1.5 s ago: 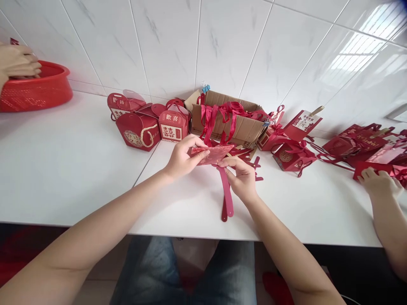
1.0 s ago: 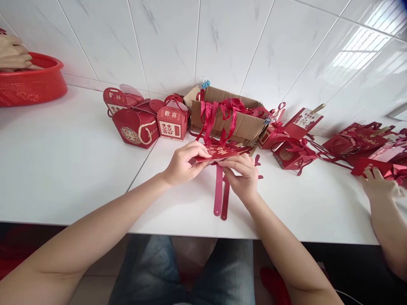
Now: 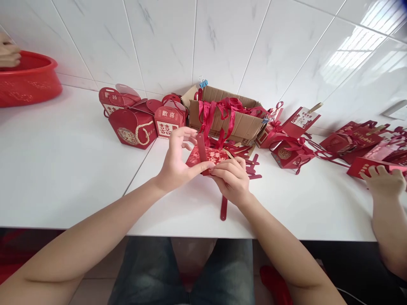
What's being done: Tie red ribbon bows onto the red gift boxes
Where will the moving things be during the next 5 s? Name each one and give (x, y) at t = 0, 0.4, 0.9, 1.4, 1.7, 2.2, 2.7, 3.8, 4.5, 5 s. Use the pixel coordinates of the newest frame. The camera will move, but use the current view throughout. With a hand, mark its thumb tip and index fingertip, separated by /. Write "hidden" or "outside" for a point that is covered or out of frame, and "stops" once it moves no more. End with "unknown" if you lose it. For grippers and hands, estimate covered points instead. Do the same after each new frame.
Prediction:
red gift bag with gold lettering and strap: (209, 159) (214, 159) (215, 157) (217, 156) (217, 157) (217, 160) (220, 160) (219, 162) (216, 160) (216, 155)
left hand: (215, 166)/(203, 135) (202, 171)/(213, 168) (206, 165)/(210, 163) (209, 164)/(213, 162) (211, 165)/(214, 165) (210, 177)/(214, 177) (210, 182)/(215, 183) (211, 172)/(214, 172) (205, 168)/(211, 173) (206, 163)/(210, 165)
right hand: (211, 172)/(209, 174) (213, 170)/(213, 173) (213, 169)/(211, 173) (212, 168)/(210, 172) (213, 169)/(212, 171) (214, 171)/(212, 167) (215, 174)/(207, 170) (221, 171)/(220, 170) (218, 170)/(217, 169) (216, 167)/(211, 164)

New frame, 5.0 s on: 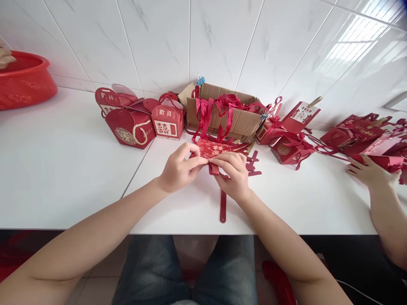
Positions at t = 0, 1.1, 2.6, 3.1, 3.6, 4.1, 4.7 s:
red gift box with gold rope handle: (131, 125) (131, 125) (131, 125) (131, 125) (131, 126) (164, 128) (197, 155)
red satin ribbon: hidden hidden hidden hidden hidden (208, 143) (247, 132)
left hand: (204, 161)/(208, 163) (208, 163)/(205, 144) (201, 154)/(195, 134) (188, 149)/(180, 130) (145, 123)/(93, 104) (166, 134)/(134, 98) (194, 153)/(190, 132)
right hand: (214, 164)/(209, 161) (223, 164)/(217, 164) (270, 151)/(291, 153) (269, 150)/(277, 145) (245, 150)/(247, 143) (217, 158)/(210, 150) (267, 136)/(268, 140)

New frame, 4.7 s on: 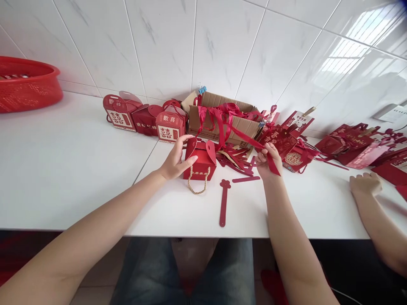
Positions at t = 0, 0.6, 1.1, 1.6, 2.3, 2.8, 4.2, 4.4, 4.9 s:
red satin ribbon: (247, 139) (246, 140) (244, 142) (236, 157) (237, 159) (236, 163) (236, 163) (236, 167) (233, 168)
left hand: (196, 158)/(193, 137) (195, 157)/(195, 138) (185, 146)/(185, 137) (191, 150)/(197, 150) (192, 152)/(200, 151) (194, 153)/(200, 151) (198, 152)/(203, 147) (198, 151)/(202, 148) (198, 151)/(205, 146)

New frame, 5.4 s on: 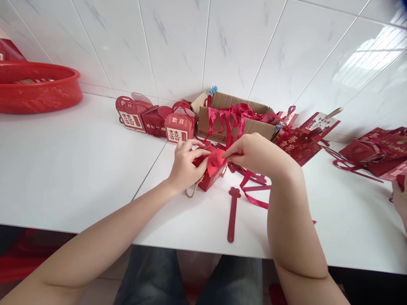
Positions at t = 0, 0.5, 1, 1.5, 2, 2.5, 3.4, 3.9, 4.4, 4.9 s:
red satin ribbon: (245, 178) (250, 173) (251, 172) (246, 176) (243, 175) (241, 175) (235, 177) (223, 176) (225, 180) (227, 180)
left hand: (210, 156)/(212, 155) (208, 156)/(214, 151) (208, 156)/(214, 150) (207, 154)/(215, 148) (208, 154)/(215, 149) (207, 155)/(214, 150) (206, 156)/(208, 156) (199, 149)/(201, 146) (193, 141)/(195, 142) (198, 141)/(197, 145)
right hand: (234, 159)/(225, 163) (237, 150)/(227, 153) (238, 145)/(228, 148) (232, 157)/(229, 161) (227, 158)/(235, 162) (226, 157)/(223, 161) (216, 151)/(215, 154) (205, 149)/(206, 153) (206, 147)/(211, 154) (201, 148)/(204, 155)

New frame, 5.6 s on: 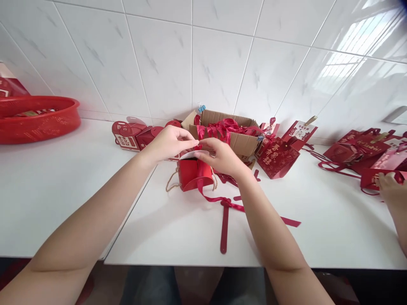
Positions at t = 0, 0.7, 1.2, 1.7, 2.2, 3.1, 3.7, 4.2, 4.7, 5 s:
red satin ribbon: (203, 191) (196, 156) (184, 152) (184, 150) (213, 150) (214, 135) (214, 139) (214, 139) (214, 138) (212, 133)
left hand: (200, 143)/(195, 148) (155, 79)/(152, 91) (104, 61)/(112, 73) (131, 64)/(133, 64) (170, 71)/(165, 73) (200, 84)/(199, 77) (194, 69)/(194, 67) (197, 70)/(196, 56) (199, 73)/(197, 63) (207, 77)/(205, 64)
right hand: (197, 153)/(196, 147) (209, 184)/(226, 178) (235, 167)/(232, 170) (236, 135)/(231, 131) (233, 114)/(231, 108) (225, 84)/(223, 96) (222, 83)/(220, 92) (221, 82)/(221, 93) (222, 81)/(222, 91) (214, 78)/(215, 90)

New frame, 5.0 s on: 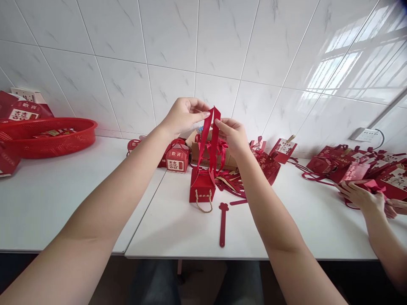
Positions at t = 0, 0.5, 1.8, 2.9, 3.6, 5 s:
red gift box with gold rope handle: (202, 185) (202, 185) (202, 184) (204, 184) (209, 186) (210, 192)
red satin ribbon: (213, 151) (208, 143) (211, 146) (209, 160) (212, 175) (211, 182)
left hand: (210, 117)/(209, 111) (215, 118)/(213, 112) (210, 116)/(211, 131) (181, 136)/(175, 141) (204, 177)/(203, 171) (205, 181)/(202, 185)
right hand: (215, 119)/(215, 124) (206, 123)/(207, 129) (215, 132)/(217, 137) (245, 164)/(246, 163) (221, 178)/(220, 164) (219, 183)/(223, 184)

